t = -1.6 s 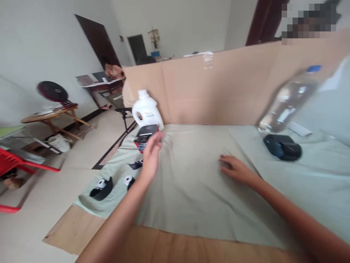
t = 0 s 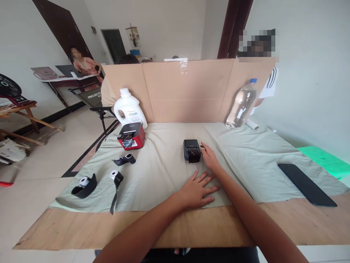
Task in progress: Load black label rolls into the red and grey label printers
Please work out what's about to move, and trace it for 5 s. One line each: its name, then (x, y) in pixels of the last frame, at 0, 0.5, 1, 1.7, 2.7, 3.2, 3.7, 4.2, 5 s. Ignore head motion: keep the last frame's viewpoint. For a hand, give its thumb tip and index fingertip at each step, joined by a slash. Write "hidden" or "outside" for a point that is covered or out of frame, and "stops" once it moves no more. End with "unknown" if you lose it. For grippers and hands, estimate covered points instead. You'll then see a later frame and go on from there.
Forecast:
left hand: (216, 201)/(220, 189) (185, 162)/(184, 153) (187, 164)/(185, 152) (185, 162)/(184, 148) (186, 152)/(184, 147) stops
right hand: (201, 149)/(199, 142) (197, 155)/(197, 144) (197, 156)/(197, 144) (195, 158)/(195, 146) (199, 154)/(195, 143) (197, 146)/(193, 136) (198, 140)/(194, 137) (195, 137)/(196, 137) (191, 141)/(190, 139)

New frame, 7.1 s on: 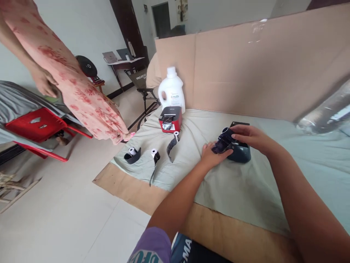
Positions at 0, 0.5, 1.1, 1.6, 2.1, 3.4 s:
small black label roll: (225, 138) (236, 143) (239, 145) hidden hidden hidden
right hand: (230, 135)/(227, 133) (238, 139)/(234, 136) (243, 131)/(247, 124) (245, 137)/(240, 132) (245, 142)/(239, 138) (235, 137)/(236, 138)

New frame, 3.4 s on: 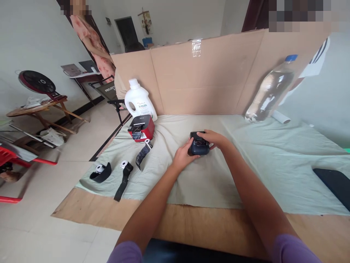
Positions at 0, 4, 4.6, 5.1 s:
dark grey label printer: (199, 144) (261, 135) stops
red label printer: (142, 128) (202, 148) stops
left hand: (200, 157)/(194, 137) (191, 151)/(190, 144) (191, 152)/(190, 147) (192, 149)/(190, 153)
right hand: (196, 135)/(200, 135) (207, 158)/(212, 141) (209, 159)/(211, 144) (209, 160)/(210, 144)

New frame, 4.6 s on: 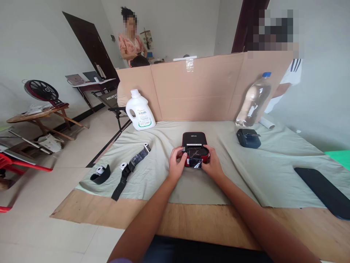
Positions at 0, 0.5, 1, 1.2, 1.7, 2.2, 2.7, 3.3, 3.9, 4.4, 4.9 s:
black label roll with white core: hidden hidden hidden hidden hidden hidden hidden (197, 147) (177, 137) (176, 140) (169, 141)
left hand: (185, 153)/(185, 149) (186, 150)/(184, 154) (184, 151)/(185, 151) (184, 151)/(185, 151) (186, 151)/(186, 149) (186, 151)/(186, 149) (185, 151)/(186, 149) (185, 151)/(185, 149) (166, 142)/(165, 141) stops
right hand: (201, 160)/(203, 146) (201, 161)/(203, 146) (202, 160)/(205, 142) (206, 142)/(200, 140) (194, 148)/(192, 149) (193, 146)/(192, 147) (193, 144)/(190, 146) (194, 146)/(192, 146) (181, 134)/(179, 135) (179, 138)/(172, 138) (172, 140)/(167, 138)

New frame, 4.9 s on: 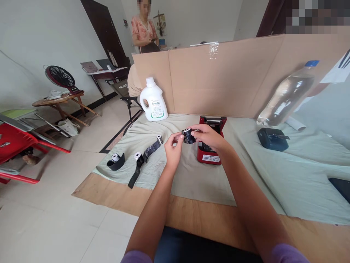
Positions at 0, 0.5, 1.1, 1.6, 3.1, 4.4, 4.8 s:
red label printer: (211, 148) (211, 148) (211, 148) (211, 148) (211, 148) (215, 141) (214, 142)
black label roll with long tail: (159, 141) (159, 141) (159, 141) (159, 141) (163, 135) (211, 141) (212, 145)
black label roll with white core: (188, 135) (182, 135) (176, 136) (132, 132) (137, 142) stops
left hand: (182, 136)/(182, 135) (184, 137)/(178, 134) (180, 137)/(175, 133) (140, 133)/(135, 132) (165, 137)/(165, 128) (205, 162)/(214, 151) (204, 155)/(213, 153)
right hand: (191, 134)/(185, 131) (191, 131)/(187, 124) (183, 139)/(179, 132) (164, 165)/(162, 154) (173, 147)/(173, 143) (214, 141)/(207, 140) (220, 125)/(223, 131)

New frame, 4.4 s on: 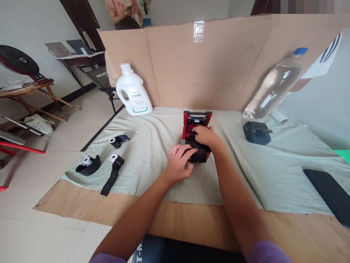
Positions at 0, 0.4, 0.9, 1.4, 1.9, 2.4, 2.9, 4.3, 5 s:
red label printer: (197, 140) (197, 140) (197, 140) (197, 140) (197, 140) (196, 140) (196, 141) (134, 117) (139, 118)
left hand: (188, 161)/(197, 150) (186, 154)/(196, 151) (186, 155)/(196, 153) (187, 153)/(188, 136) (188, 152)/(188, 139) (189, 153)/(188, 138) (188, 155)/(191, 145) (128, 127)/(130, 114) (115, 147)/(117, 142)
right hand: (198, 137)/(191, 136) (204, 120)/(207, 127) (207, 129)/(207, 119) (207, 136)/(204, 124) (210, 135)/(205, 125) (208, 139)/(205, 125) (211, 142)/(207, 130) unknown

